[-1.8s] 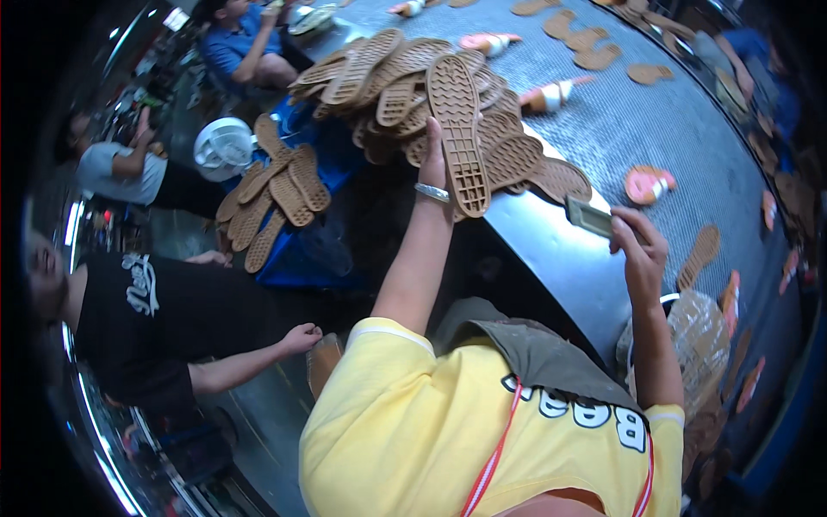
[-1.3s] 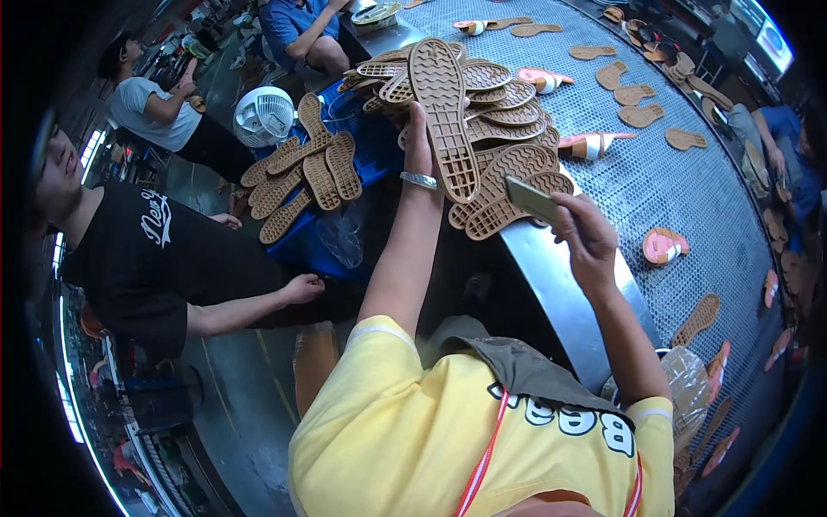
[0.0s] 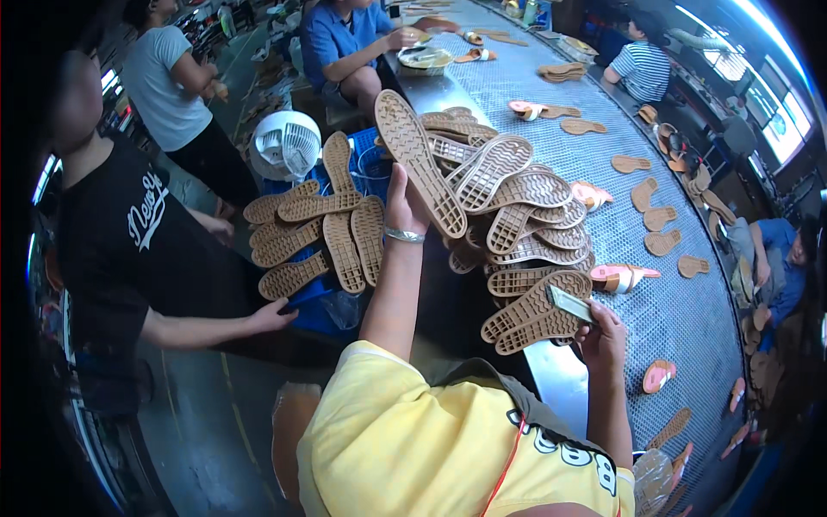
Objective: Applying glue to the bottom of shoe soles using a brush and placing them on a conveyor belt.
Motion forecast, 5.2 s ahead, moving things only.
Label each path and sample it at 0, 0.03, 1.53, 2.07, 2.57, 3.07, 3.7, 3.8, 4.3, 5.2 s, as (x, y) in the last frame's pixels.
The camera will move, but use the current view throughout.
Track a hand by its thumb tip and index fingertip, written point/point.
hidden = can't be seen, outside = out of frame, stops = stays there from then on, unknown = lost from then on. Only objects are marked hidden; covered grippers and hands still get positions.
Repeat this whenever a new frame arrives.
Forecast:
pale green glue brush: (571, 304) (567, 300) (410, 276) (426, 290) (526, 401) (604, 482) (640, 506) (632, 500) (621, 463) outside
brown rubber shoe sole: (420, 163) (418, 164) (343, 350) (353, 346) (432, 364) (541, 452) (656, 451) stops
brown rubber shoe sole: (540, 327) (540, 327) (540, 327) (540, 327) (540, 327) (540, 327) (540, 327) (540, 327) (540, 327) (523, 368)
left hand: (393, 166)/(416, 148) (392, 166)/(414, 149) (310, 348)/(333, 327) (322, 342)/(349, 322) (437, 339)/(486, 341) (566, 454)/(568, 460) (636, 392)/(632, 386) (598, 380)/(601, 374) (461, 380)/(461, 370) (514, 381)/(521, 356)
right hand: (596, 305)/(585, 299) (594, 303)/(583, 297) (405, 253)/(398, 234) (435, 270)/(427, 252) (585, 397)/(576, 387) (601, 496)/(609, 490) outside/(641, 514) (642, 514)/(642, 505) (641, 471)/(639, 462) outside

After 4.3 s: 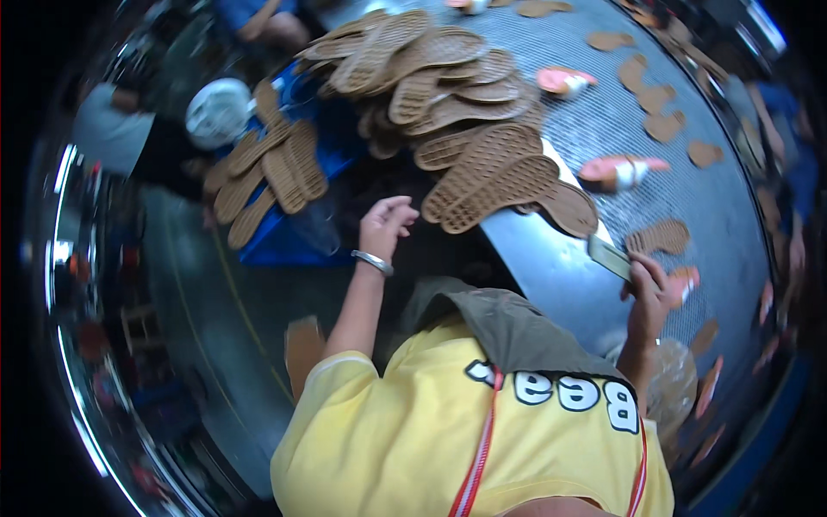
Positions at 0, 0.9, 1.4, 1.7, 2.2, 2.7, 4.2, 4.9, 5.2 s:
pale green glue brush: (611, 258) (631, 367) (627, 365) (625, 366) (640, 341) (653, 315) (592, 308) (662, 338) (673, 323)
brown rubber shoe sole: (501, 193) (500, 197) (562, 221) (603, 248) (598, 290) (602, 287) (616, 273) (607, 298) (598, 297)
left hand: (407, 205)/(408, 198) (481, 203)/(477, 177) (552, 219)/(561, 206) (608, 211)/(621, 239) (607, 261)/(614, 288) (605, 272)/(610, 283) (642, 247)/(641, 274) (637, 277)/(628, 305) (623, 260)/(622, 298)
right hand: (639, 267)/(634, 256) (625, 377)/(632, 373) (627, 376)/(633, 371) (628, 373)/(631, 368) (649, 365)/(648, 353) (661, 337)/(660, 326) (590, 333)/(599, 320) (662, 359)/(668, 349) (675, 348)/(684, 338)

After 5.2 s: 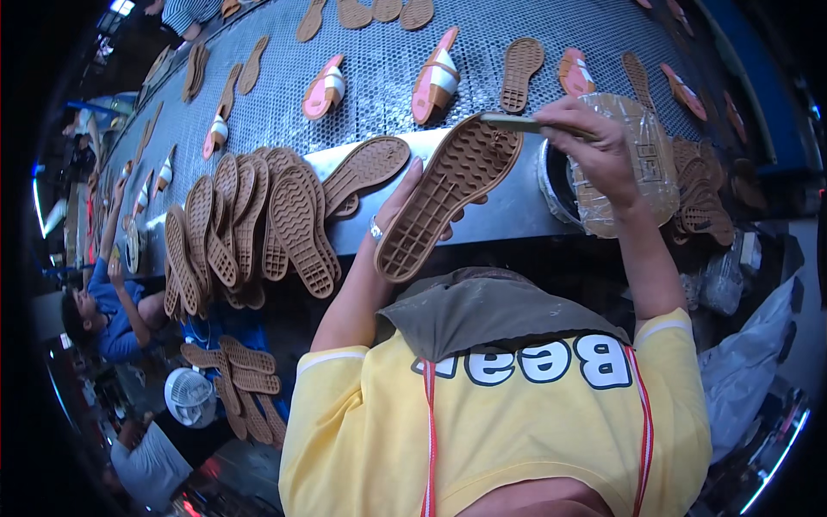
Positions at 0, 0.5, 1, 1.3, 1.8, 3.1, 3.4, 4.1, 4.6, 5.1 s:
pale green glue brush: (514, 123) (505, 122) (460, 195) (468, 196) (429, 129) (565, 139) (550, 161) (542, 166) (542, 172) (531, 167)
brown rubber shoe sole: (447, 195) (437, 185) (442, 137) (431, 130) (426, 135) (405, 61) stops
brown rubber shoe sole: (416, 12) (416, 12) (416, 12) (416, 12) (416, 12) outside (372, 74) (404, 151) (401, 173) (401, 183)
left hand: (414, 155)/(467, 165) (398, 160)/(452, 151) (409, 114)/(448, 119) (399, 108)/(443, 110) (393, 116)/(433, 112) outside (345, 92)/(348, 72) (400, 166)/(403, 161) (378, 161)/(417, 159) (395, 170)/(428, 170)
right hand: (551, 131)/(542, 115) (524, 129)/(522, 120) (479, 198)/(480, 197) (500, 191)/(490, 183) (460, 157)/(450, 137) (582, 153)/(582, 140) (562, 175)/(563, 163) (555, 179)/(555, 169) (555, 175)/(554, 166) (552, 167)/(546, 160)

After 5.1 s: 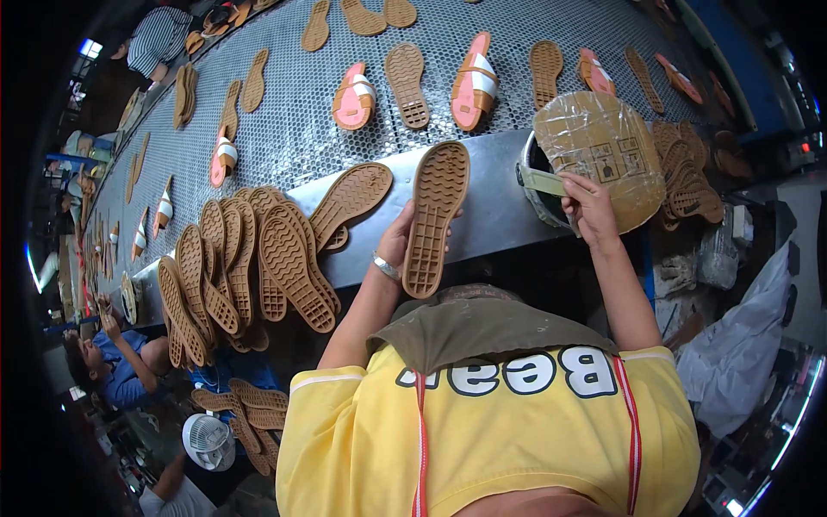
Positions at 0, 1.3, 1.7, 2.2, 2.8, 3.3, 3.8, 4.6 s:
pale green glue brush: (544, 182) (416, 192) (403, 224) (389, 264) (426, 225) (546, 188) (553, 193) (469, 160)
brown rubber shoe sole: (434, 217) (394, 216) (387, 201) (385, 191) (409, 213) (371, 232) (389, 223) (390, 230)
left hand: (410, 198)/(443, 194) (372, 197)/(407, 193) (360, 176)/(401, 168) (369, 158)/(406, 155) (396, 169)/(429, 177) (336, 207)/(383, 197) (355, 198)/(400, 191) (355, 208)/(405, 199)
right hand: (565, 181)/(558, 174) (441, 191)/(431, 182) (424, 224)/(413, 216) (416, 269)/(403, 259) (463, 217)/(447, 217) (563, 192)/(559, 181) (568, 194)/(564, 186) (498, 170)/(490, 153)

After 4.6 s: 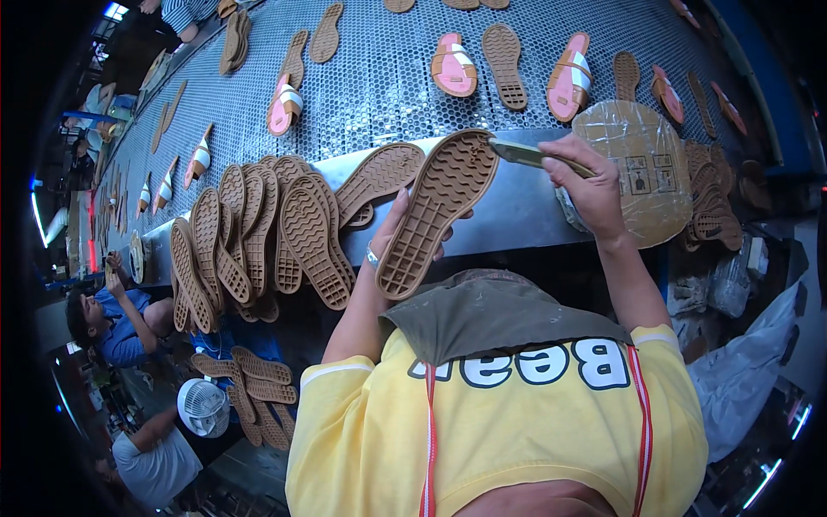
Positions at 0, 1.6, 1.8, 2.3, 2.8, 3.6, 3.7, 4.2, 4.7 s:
pale green glue brush: (521, 154) (431, 235) (409, 233) (362, 224) (381, 266) (426, 120) (440, 144) (518, 122) (529, 155)
brown rubber shoe sole: (435, 212) (393, 158) (384, 176) (364, 186) (350, 215) (393, 206) (403, 199) (440, 96) (443, 60)
left hand: (398, 186)/(448, 183) (349, 148)/(393, 136) (337, 171)/(386, 152) (315, 184)/(350, 157) (300, 222)/(328, 186) (353, 206)/(389, 183) (366, 197)/(402, 176) (404, 70)/(430, 72) (402, 198)/(393, 169)
right hand: (548, 167)/(542, 149) (450, 220)/(446, 217) (435, 207)/(420, 201) (399, 229)/(387, 231) (396, 243)/(386, 243) (446, 111)/(440, 105) (454, 130)/(454, 132) (544, 112)/(534, 109) (553, 143)/(545, 142)

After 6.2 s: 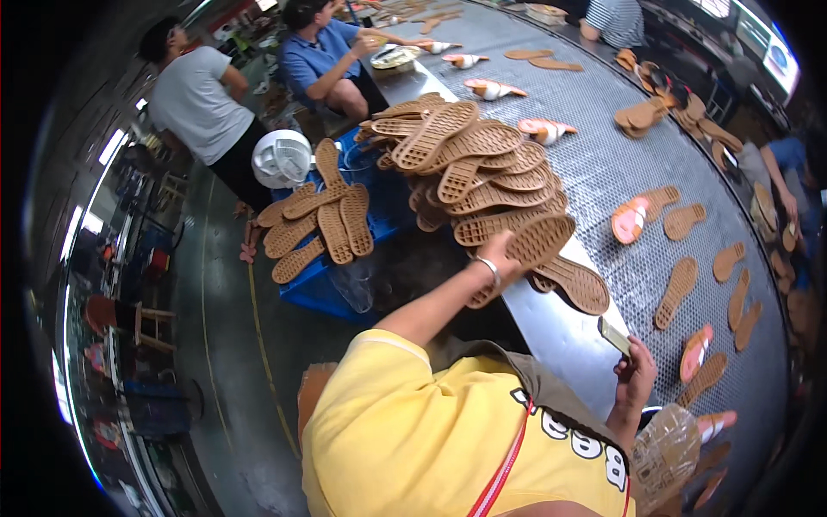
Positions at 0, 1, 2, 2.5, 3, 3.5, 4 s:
pale green glue brush: (615, 337) (615, 347) (622, 352) (620, 349) (595, 313) (574, 300) (567, 309)
brown rubber shoe sole: (523, 256) (505, 222) stops
left hand: (517, 263)/(514, 240) (511, 169)/(513, 158) (548, 260)/(553, 256) (553, 252)/(552, 238) (564, 298)/(573, 266) (553, 298)/(570, 254) (544, 314)/(557, 264)
right hand: (636, 345)/(630, 337) (633, 355)/(630, 347) (640, 361)/(637, 354) (645, 349)/(637, 344) (591, 311)/(596, 303) (573, 297)/(575, 289) (564, 301)/(566, 301)

